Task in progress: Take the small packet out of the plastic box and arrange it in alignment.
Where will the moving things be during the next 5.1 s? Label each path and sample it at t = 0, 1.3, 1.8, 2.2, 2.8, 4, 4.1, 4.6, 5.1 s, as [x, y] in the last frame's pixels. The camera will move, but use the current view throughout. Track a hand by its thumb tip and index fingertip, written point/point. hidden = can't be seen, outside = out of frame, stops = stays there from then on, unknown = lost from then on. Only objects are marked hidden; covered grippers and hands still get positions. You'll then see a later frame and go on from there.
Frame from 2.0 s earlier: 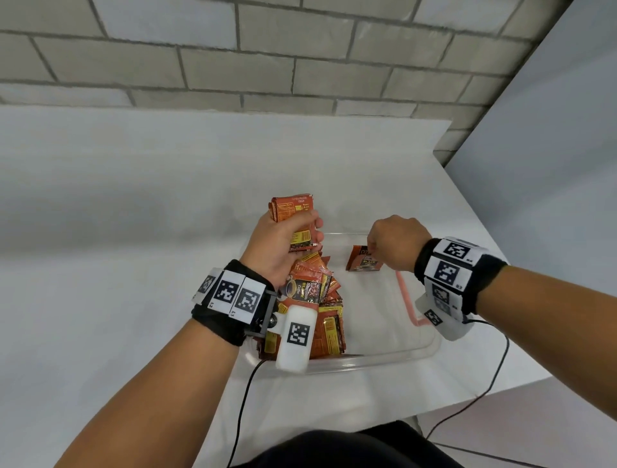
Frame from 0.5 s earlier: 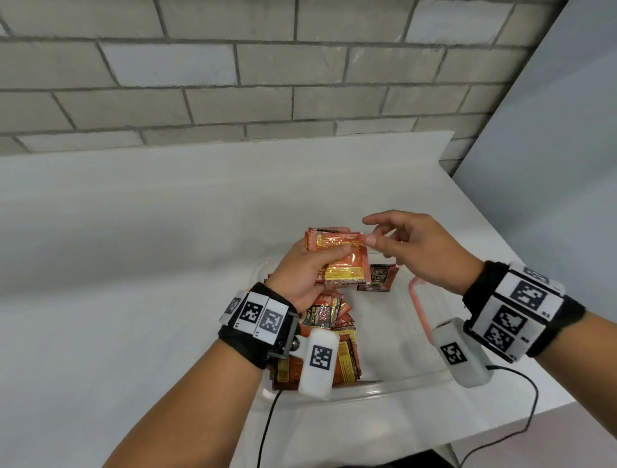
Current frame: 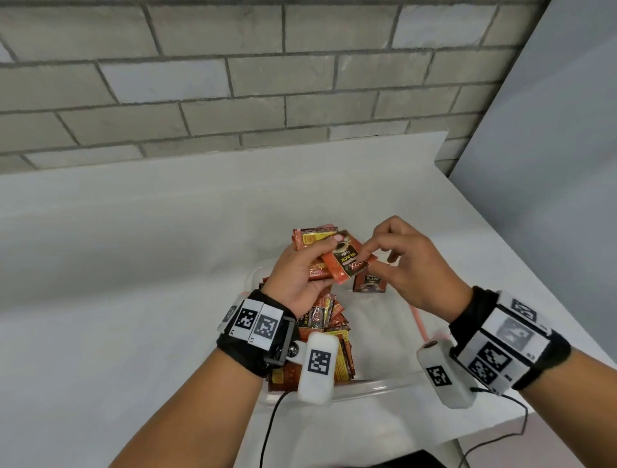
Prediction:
stack of orange coffee packets: [314, 249] [300, 252] [302, 253] [305, 255] [305, 257] [300, 254] [299, 254] [322, 261] [309, 251]
small orange and black coffee packet: [347, 257] [371, 280] [369, 282] [366, 283] [362, 291] [367, 281] stops
small orange and black coffee packet: hidden hidden hidden hidden hidden hidden hidden [335, 263] [344, 247]
left hand: [337, 238]/[341, 233] [319, 240]/[316, 235] [319, 238]/[319, 234] [321, 239]/[321, 236] [320, 241]/[320, 238] [314, 239]/[316, 238] [313, 238]/[315, 237] [335, 254]/[338, 245] [325, 231]/[331, 234]
right hand: [360, 264]/[354, 261] [382, 264]/[375, 265] [385, 262]/[379, 268] [380, 261]/[374, 269] [369, 286]/[375, 291] [369, 312]/[382, 305] [368, 310]/[380, 305] [346, 240]/[344, 229] [358, 249]/[365, 251]

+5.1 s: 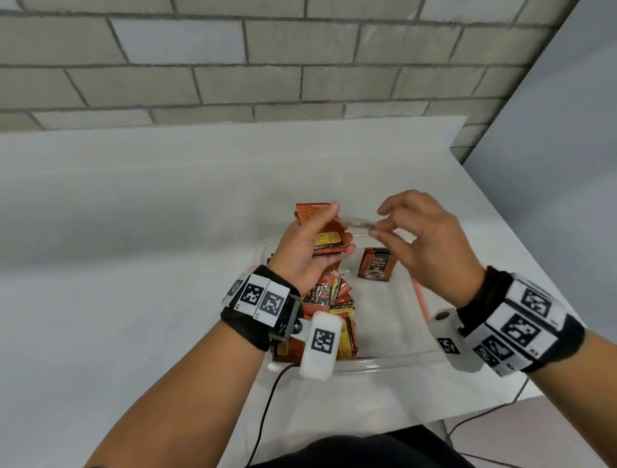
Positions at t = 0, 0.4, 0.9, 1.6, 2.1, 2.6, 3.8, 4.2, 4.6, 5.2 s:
stack of orange coffee packets: [322, 228] [331, 222] [301, 223] [300, 230] [305, 231] [345, 247] [334, 232] [325, 235] [316, 233] [309, 237]
small orange and black coffee packet: [358, 226] [365, 239] [376, 266] [377, 267] [377, 267] [380, 271] [380, 271] [380, 271] hidden hidden
small orange and black coffee packet: hidden hidden hidden hidden hidden [362, 243] [369, 231] [384, 245] [384, 269] [379, 270]
left hand: [340, 208]/[344, 213] [357, 231]/[357, 218] [317, 202]/[318, 209] [315, 211]/[318, 214] [317, 214]/[321, 217] [367, 240]/[371, 229] [358, 230]/[357, 216] [349, 227]/[345, 222] [333, 218]/[333, 218] [326, 222]/[326, 221]
right hand: [372, 229]/[379, 231] [375, 217]/[373, 198] [392, 258]/[393, 259] [391, 256]/[394, 261] [393, 254]/[398, 254] [371, 233]/[367, 219] [388, 226]/[385, 221] [399, 235]/[400, 233] [394, 261]/[390, 265] [387, 262]/[385, 265]

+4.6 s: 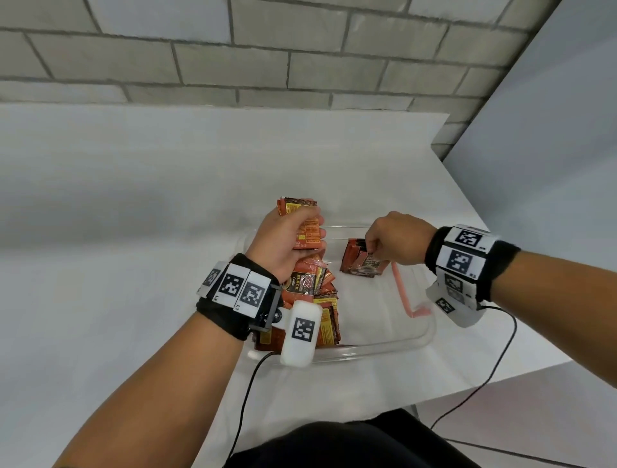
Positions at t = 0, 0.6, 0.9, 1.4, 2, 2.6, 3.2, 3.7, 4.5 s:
stack of orange coffee packets: [302, 222] [294, 226] [298, 226] [325, 231] [321, 221] [309, 222] [305, 229] [308, 228] hidden
small orange and black coffee packet: hidden hidden hidden [355, 231] [357, 228] [367, 262] [361, 263] [361, 263] [367, 263]
left hand: [319, 208]/[318, 208] [312, 211]/[312, 211] [312, 212]/[314, 213] [347, 216]/[351, 216] [347, 221]/[351, 210] [330, 209]/[330, 200] [326, 212]/[327, 207] [327, 210]/[329, 205] [353, 225]/[357, 215]
right hand: [377, 252]/[373, 256] [370, 253]/[368, 256] [368, 249]/[367, 242] [364, 221]/[369, 219] [375, 222]/[372, 199] [382, 255]/[382, 254] [380, 256]/[379, 259] [380, 255]/[378, 257] [353, 217]/[354, 210]

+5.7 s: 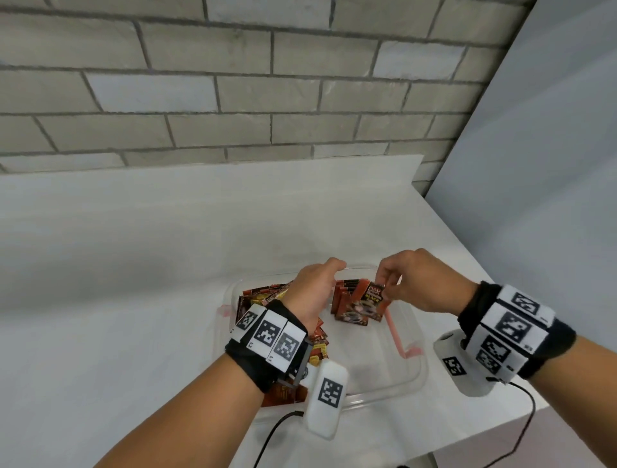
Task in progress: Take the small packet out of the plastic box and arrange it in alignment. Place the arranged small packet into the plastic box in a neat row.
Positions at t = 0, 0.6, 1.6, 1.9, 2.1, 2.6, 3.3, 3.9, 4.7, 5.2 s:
small orange and black coffee packet: [369, 300] [356, 311] [349, 310] [351, 313] [350, 309] [349, 307] [349, 308] hidden hidden [352, 310]
bunch of orange coffee packets: hidden hidden hidden hidden hidden hidden hidden [283, 319] [276, 323] [288, 284]
left hand: [343, 259]/[346, 271] [351, 269]/[348, 282] [347, 276]/[346, 289] [347, 275]/[348, 291] [347, 275]/[348, 291] [349, 278]/[348, 294] [350, 275]/[351, 289] [245, 254]/[255, 262] [245, 309]/[231, 281] [243, 310]/[230, 283]
right hand: [381, 292]/[379, 288] [367, 301]/[369, 298] [367, 326]/[370, 334] [358, 340]/[369, 334] [354, 337]/[362, 329] [353, 336]/[364, 329] [353, 333]/[371, 334] [324, 317]/[323, 306] [271, 338]/[283, 322] [281, 284]/[275, 270]

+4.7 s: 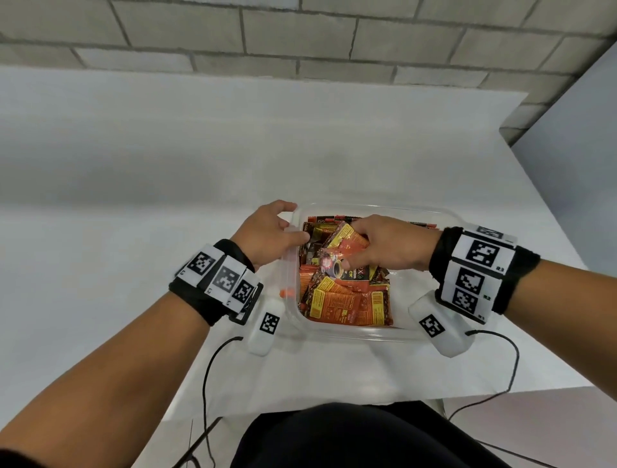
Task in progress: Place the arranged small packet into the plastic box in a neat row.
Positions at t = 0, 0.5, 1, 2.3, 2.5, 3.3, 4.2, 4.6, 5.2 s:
bunch of orange coffee packets: [342, 251] [365, 213] [334, 286] [413, 193] [417, 199] [417, 184] [419, 195] [426, 192] [437, 188]
left hand: [312, 233]/[298, 204] [310, 233]/[297, 206] [311, 235]/[296, 208] [426, 198]/[446, 189] [427, 202]/[444, 190] [429, 202]/[428, 179] [412, 199]/[422, 185] [415, 191]/[419, 186] [412, 187]/[427, 190]
right hand: [336, 264]/[347, 252] [358, 211]/[351, 196] [332, 299]/[322, 273] [413, 194]/[411, 166] [426, 196]/[444, 139] [456, 194]/[444, 187] [457, 195]/[450, 187] [471, 187]/[457, 172] [474, 180]/[460, 164]

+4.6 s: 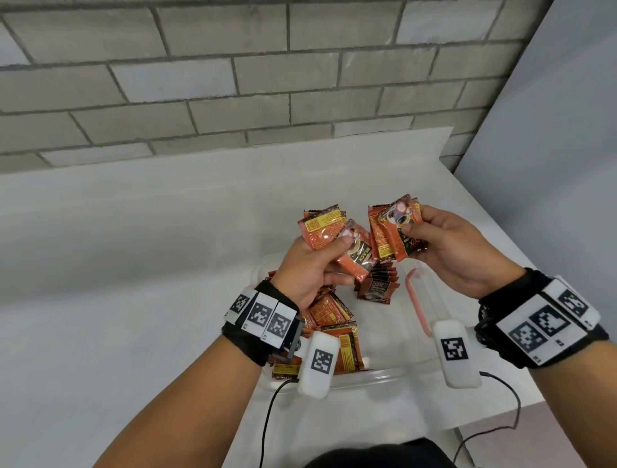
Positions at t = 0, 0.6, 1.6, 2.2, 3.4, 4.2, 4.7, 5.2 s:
bunch of orange coffee packets: [362, 237] [370, 232] [373, 229] [364, 249] [349, 249] [363, 254] [357, 251] [332, 245]
small orange and black coffee packet: hidden hidden hidden hidden hidden hidden [361, 251] [378, 238]
left hand: [351, 238]/[354, 233] [348, 235]/[362, 236] [361, 205]/[378, 207] [372, 243]/[385, 229] [349, 207]/[365, 198] [398, 244]/[391, 222] [367, 252]/[374, 235] [361, 238]/[356, 225]
right hand: [399, 227]/[384, 216] [399, 221]/[387, 208] [385, 222]/[371, 208] [361, 273]/[361, 180] [345, 272]/[339, 215] [345, 289]/[343, 226] [340, 282]/[351, 208] [384, 230]/[379, 221]

